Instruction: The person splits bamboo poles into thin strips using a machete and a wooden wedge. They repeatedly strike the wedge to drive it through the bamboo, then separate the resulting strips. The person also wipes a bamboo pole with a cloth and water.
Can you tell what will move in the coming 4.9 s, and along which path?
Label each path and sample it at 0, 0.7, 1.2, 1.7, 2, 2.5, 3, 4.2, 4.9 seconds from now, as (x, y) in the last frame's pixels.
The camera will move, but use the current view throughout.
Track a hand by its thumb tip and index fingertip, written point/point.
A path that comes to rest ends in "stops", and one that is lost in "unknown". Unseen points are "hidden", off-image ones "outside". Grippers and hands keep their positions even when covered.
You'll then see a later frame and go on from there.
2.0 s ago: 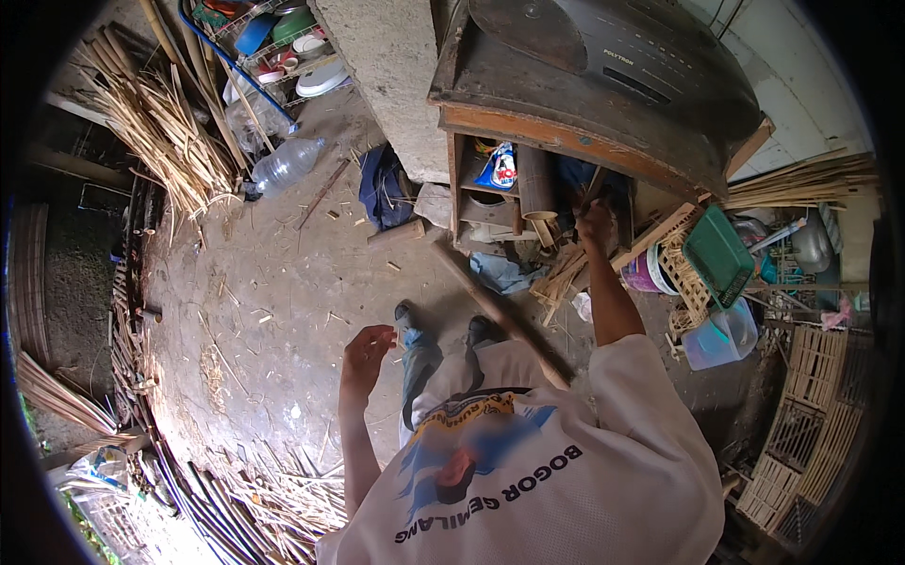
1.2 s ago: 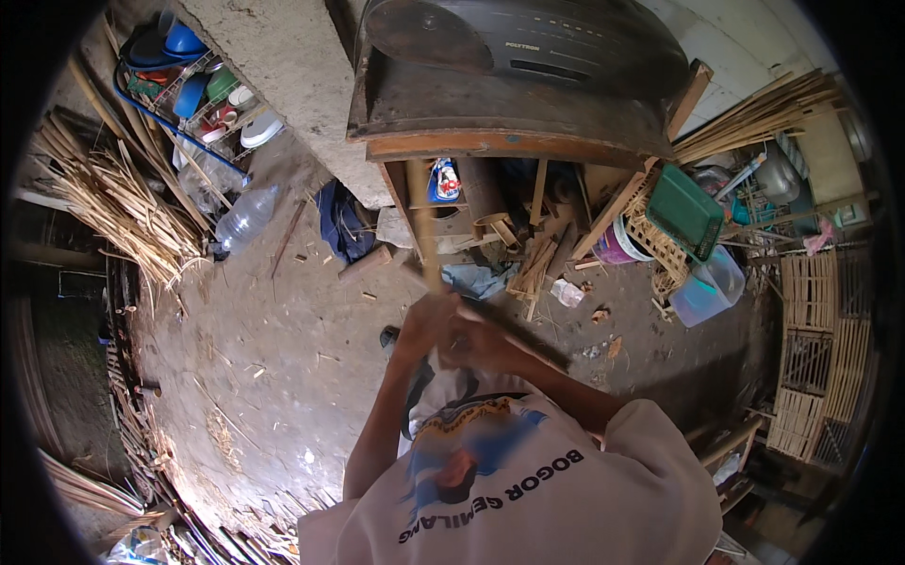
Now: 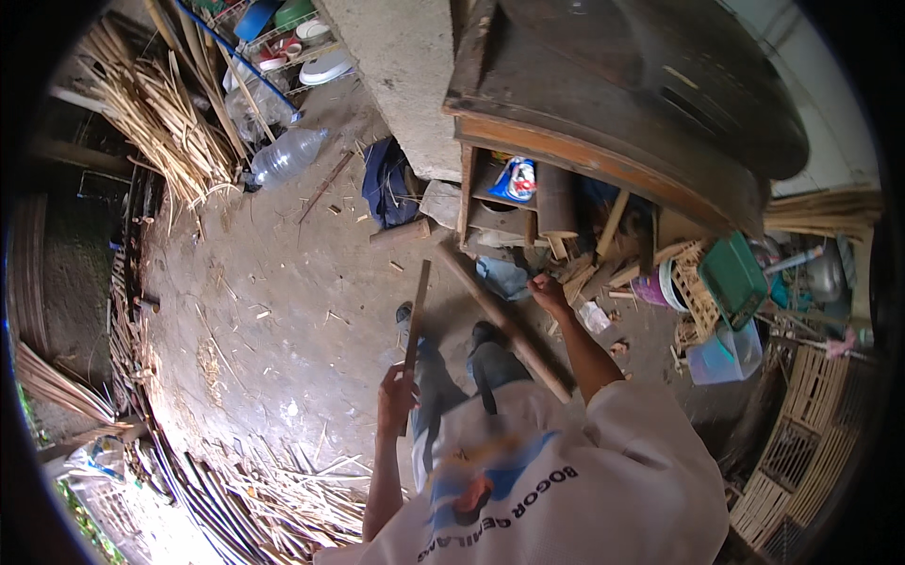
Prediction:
flat bamboo strip: (416, 328) (404, 365) (369, 333) (313, 337) (311, 359) (288, 372) (304, 369) (304, 363) (306, 380)
machete with light wooden handle: hidden (536, 235) (475, 309) (323, 348) (330, 383) (322, 389) (323, 386) (328, 342) (328, 357)
left hand: (411, 372)/(413, 373) (411, 400)/(410, 402) (382, 373)/(378, 359) (337, 388)/(327, 360) (334, 411)/(325, 387) (312, 427)/(303, 396) (325, 427)/(314, 396) (325, 423)/(324, 407) (314, 429)/(317, 418)
right hand: (528, 283)/(535, 285) (520, 257)/(527, 255) (507, 374)/(499, 358) (377, 365)/(389, 348) (365, 387)/(381, 368) (361, 386)/(360, 368) (367, 380)/(374, 364) (367, 335)/(365, 324) (365, 352)/(371, 338)

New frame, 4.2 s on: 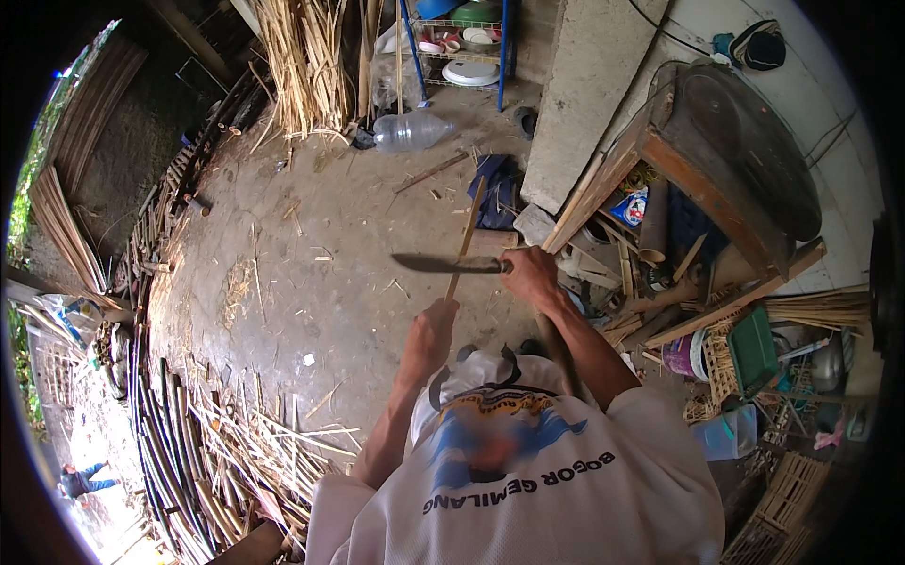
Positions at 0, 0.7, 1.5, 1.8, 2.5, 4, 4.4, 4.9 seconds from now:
flat bamboo strip: (461, 258) (452, 276) (423, 264) (419, 295) (400, 264) (431, 289) (428, 283) (432, 298)
machete with light wooden handle: (464, 264) (459, 277) (409, 297) (508, 233) (452, 275) (512, 212) (430, 305) (526, 246)
left hand: (449, 324)/(453, 309) (436, 325)/(437, 319) (411, 309)/(413, 307) (402, 337)/(407, 339) (409, 300)/(408, 302) (416, 315)/(432, 306) (420, 327)/(421, 309) (413, 349)/(414, 331)
right hand: (506, 269)/(505, 261) (501, 281)/(507, 274) (452, 306)/(458, 300) (521, 253)/(528, 257) (437, 293)/(444, 312) (517, 247)/(526, 253) (476, 301)/(478, 295) (524, 250)/(533, 260)

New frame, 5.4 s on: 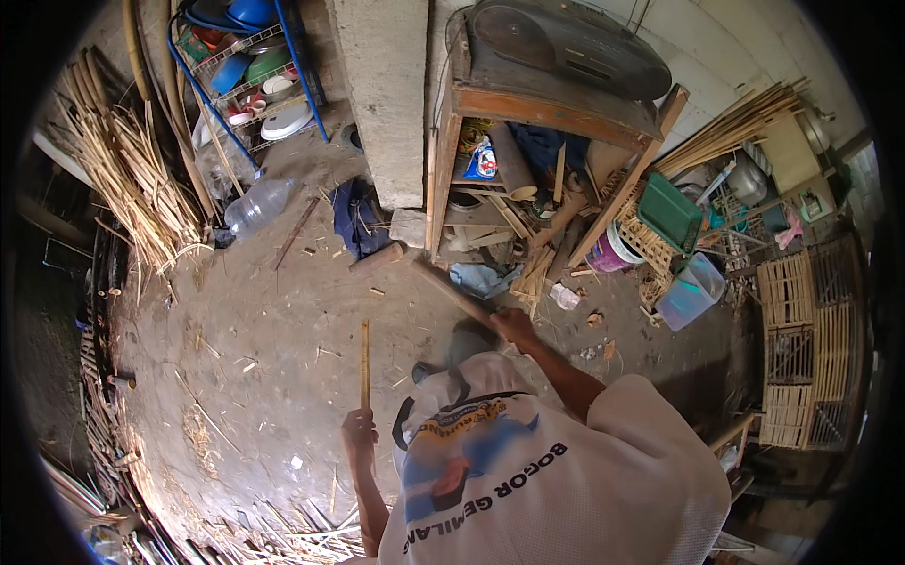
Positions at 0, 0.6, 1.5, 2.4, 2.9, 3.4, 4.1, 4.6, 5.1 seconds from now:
flat bamboo strip: (365, 388) (409, 336) (439, 337) (454, 308) (456, 278) (441, 243) (451, 242) (466, 242) (474, 272)
machete with light wooden handle: (474, 304) (515, 182) hidden hidden hidden hidden hidden hidden hidden
machete with black-wrapped handle: hidden hidden (574, 197) (584, 249) (517, 244) (473, 279) (475, 271) (465, 266) (493, 216)
left hand: (366, 410)/(369, 413) (420, 366)/(416, 369) (449, 357)/(446, 362) (460, 329)/(458, 333) (467, 304)/(465, 303) (459, 282)/(462, 297) (471, 274)/(476, 282) (484, 271)/(486, 279) (489, 313)/(486, 309)
right hand: (493, 320)/(501, 321) (510, 205)/(517, 200) (577, 204)/(576, 212) (607, 288)/(599, 285) (585, 272)/(575, 265) (554, 277)/(535, 272) (545, 290)/(526, 266) (502, 281)/(495, 258) (507, 242)/(512, 235)

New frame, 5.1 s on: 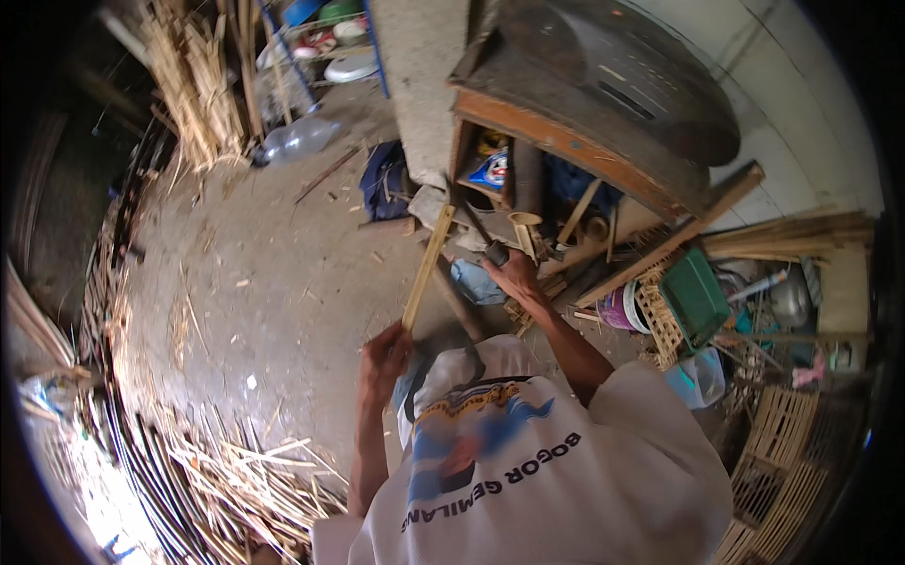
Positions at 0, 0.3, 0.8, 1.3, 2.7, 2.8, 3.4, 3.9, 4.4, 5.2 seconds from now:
flat bamboo strip: (417, 290) (394, 311) (394, 319) (386, 324) (394, 312) (389, 312) (364, 297) (307, 344) (269, 361) (280, 375)
machete with light wooden handle: hidden hidden hidden hidden (545, 179) (544, 195) (388, 288) (323, 327) (298, 330) (301, 315)
machete with black-wrapped handle: (482, 234) (532, 273) (569, 233) (569, 190) hidden hidden hidden hidden hidden hidden
left hand: (411, 336)/(416, 330) (394, 356)/(392, 348) (394, 358)/(397, 355) (389, 361)/(392, 359) (394, 336)/(394, 331) (393, 335)/(393, 328) (371, 337)/(375, 331) (317, 382)/(324, 377) (284, 395)/(292, 390) (293, 413)/(300, 404)
right hand: (484, 267)/(496, 261) (522, 291)/(531, 289) (576, 242)/(555, 261) (565, 185)/(569, 194) (544, 204)/(552, 193) (545, 213)/(547, 207) (416, 309)/(427, 299) (357, 327)/(365, 323) (330, 342)/(338, 333) (334, 331)/(343, 324)

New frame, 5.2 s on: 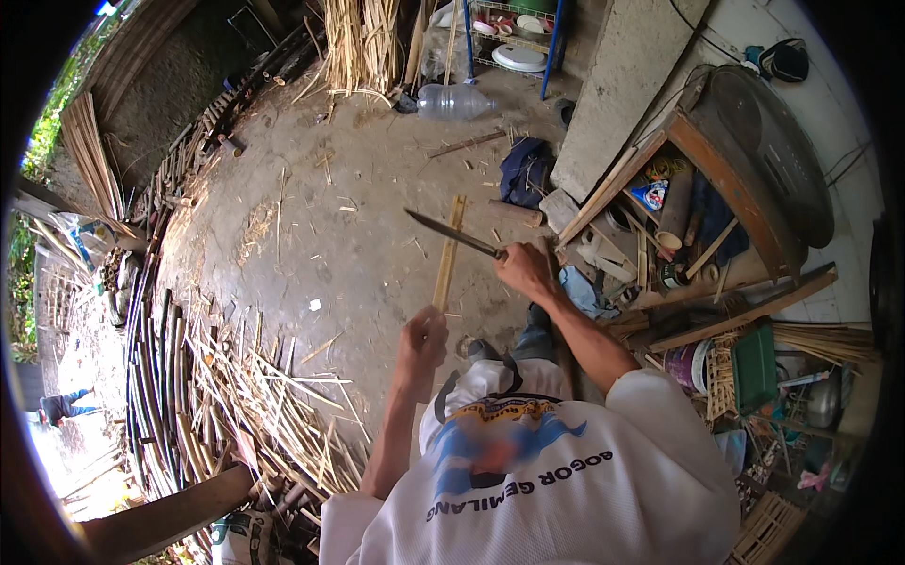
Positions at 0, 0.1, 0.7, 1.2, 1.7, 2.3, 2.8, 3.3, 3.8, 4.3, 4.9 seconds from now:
flat bamboo strip: (444, 280) (436, 281) (456, 297) (402, 283) (409, 304) (455, 263) (454, 287) (445, 290) (419, 276) (420, 265) (426, 275)
machete with light wooden handle: (467, 239) (453, 276) (501, 231) (532, 230) (477, 232) (451, 271) (507, 231) (472, 270) (508, 253) (437, 280) (454, 262)
left hand: (443, 322)/(447, 318) (439, 325)/(444, 319) (446, 329)/(452, 324) (421, 315)/(418, 306) (410, 304)/(432, 290) (446, 313)/(457, 327) (439, 333)/(444, 345) (434, 352)/(438, 355) (415, 328)/(422, 331) (411, 315)/(421, 312) (420, 327)/(427, 317)
right hand: (497, 266)/(504, 264) (498, 271)/(505, 268) (518, 260)/(525, 258) (518, 255)/(517, 269) (478, 263)/(488, 268) (478, 288)/(490, 286) (528, 254)/(533, 251) (503, 273)/(512, 268) (498, 261)/(511, 267) (467, 295)/(471, 286) (482, 269)/(489, 270)

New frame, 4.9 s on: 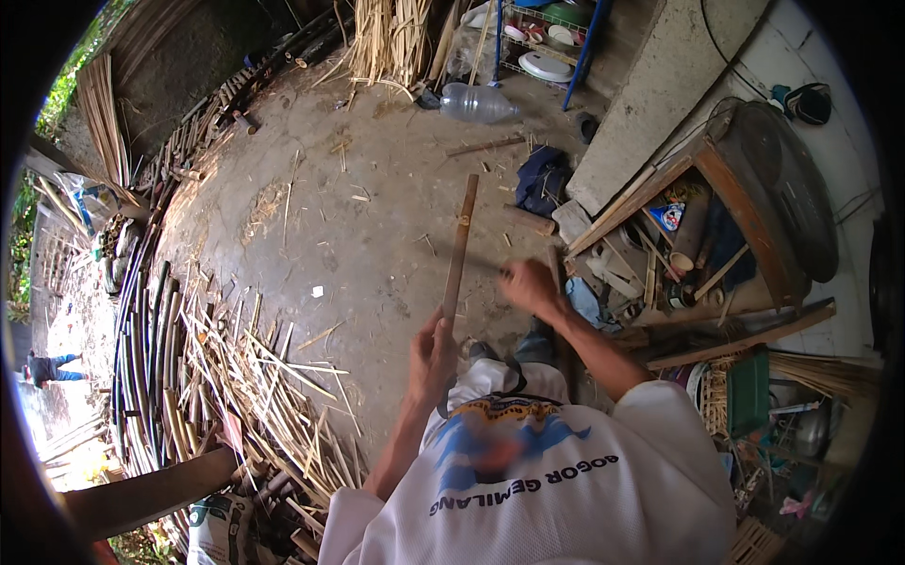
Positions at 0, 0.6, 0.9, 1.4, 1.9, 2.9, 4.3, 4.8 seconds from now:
flat bamboo strip: (455, 271) (492, 283) (499, 322) (632, 313) hidden hidden hidden hidden
machete with light wooden handle: (478, 261) (566, 250) (583, 282) (643, 338) (692, 258) (669, 250) hidden hidden
left hand: (446, 323)/(451, 313) (447, 349)/(456, 339) (465, 350)/(464, 339) (463, 269)/(460, 257) (455, 365)/(453, 365) (475, 349)/(471, 350) (471, 354)/(470, 355) (469, 359)/(466, 361)
right hand: (505, 271)/(512, 273) (549, 259)/(554, 266) (568, 288)/(575, 289) (632, 340)/(627, 354) (680, 259)/(683, 263) (664, 234)/(654, 239) (644, 250)/(640, 255) (637, 255)/(645, 252)

